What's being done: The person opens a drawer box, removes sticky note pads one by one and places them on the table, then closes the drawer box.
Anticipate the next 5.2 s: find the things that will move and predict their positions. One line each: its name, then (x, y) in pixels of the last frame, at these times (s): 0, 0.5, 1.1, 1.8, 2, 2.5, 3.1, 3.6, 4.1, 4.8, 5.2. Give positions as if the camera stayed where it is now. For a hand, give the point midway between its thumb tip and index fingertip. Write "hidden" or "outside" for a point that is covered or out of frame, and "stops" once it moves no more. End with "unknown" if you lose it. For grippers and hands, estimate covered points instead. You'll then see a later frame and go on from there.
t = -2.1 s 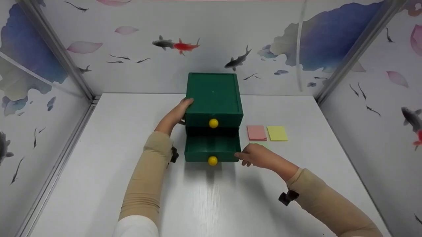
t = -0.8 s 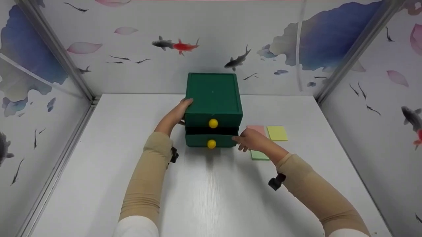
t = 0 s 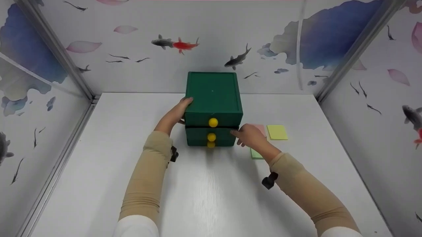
green drawer with yellow knob: (211, 142) (211, 142) (211, 142) (211, 142) (211, 142) (210, 141) (210, 142) (210, 142) (210, 143) (210, 148) (210, 152)
right hand: (237, 136) (237, 134) (236, 134) (228, 142) (224, 146) (217, 150) (217, 151) (218, 151) (219, 152) (219, 161) (220, 164)

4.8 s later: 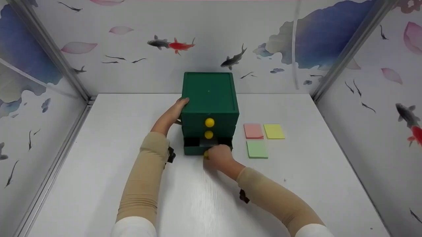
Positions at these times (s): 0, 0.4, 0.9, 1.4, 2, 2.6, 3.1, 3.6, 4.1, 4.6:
green drawer with yellow knob: (207, 148) (207, 152) (207, 156) (208, 159) (208, 163) (208, 168) (208, 172) stops
right hand: (216, 161) (217, 164) (216, 169) (217, 171) (216, 177) (217, 183) (218, 188) (219, 190) (215, 187) (215, 170)

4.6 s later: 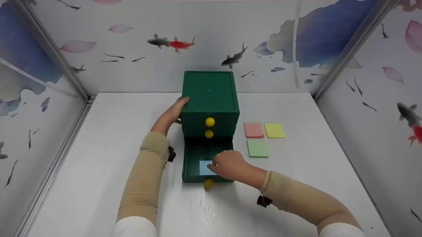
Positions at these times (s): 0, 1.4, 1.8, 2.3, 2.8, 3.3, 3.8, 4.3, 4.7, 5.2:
blue sticky note pad: (208, 168) (208, 168) (208, 168) (210, 168) (208, 169) (213, 166) (219, 158) (232, 152) (243, 150) (257, 148)
right hand: (216, 169) (213, 160) (213, 161) (217, 167) (219, 168) (221, 163) (228, 155) (240, 151) (250, 147) (265, 143)

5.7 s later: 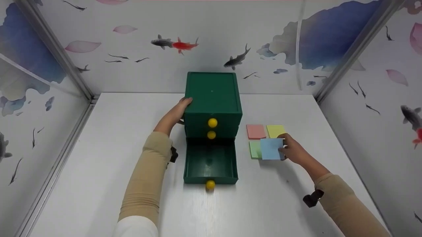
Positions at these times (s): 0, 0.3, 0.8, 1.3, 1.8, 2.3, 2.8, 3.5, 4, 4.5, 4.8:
blue sticky note pad: (272, 149) (279, 149) (284, 150) stops
right hand: (280, 143) (285, 143) (292, 144) (290, 147) (288, 147) (288, 147) (289, 148) (283, 152) (268, 155) (254, 161) (248, 166)

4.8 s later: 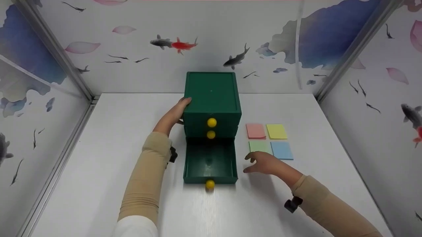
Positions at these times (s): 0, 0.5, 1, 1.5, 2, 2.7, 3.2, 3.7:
green drawer with yellow knob: (210, 173) (210, 173) (210, 173) (210, 170) (211, 166) (210, 160) (210, 154) (210, 149)
right hand: (247, 166) (239, 175) (239, 178) (238, 179) (238, 174) (237, 165) (237, 159) (236, 154)

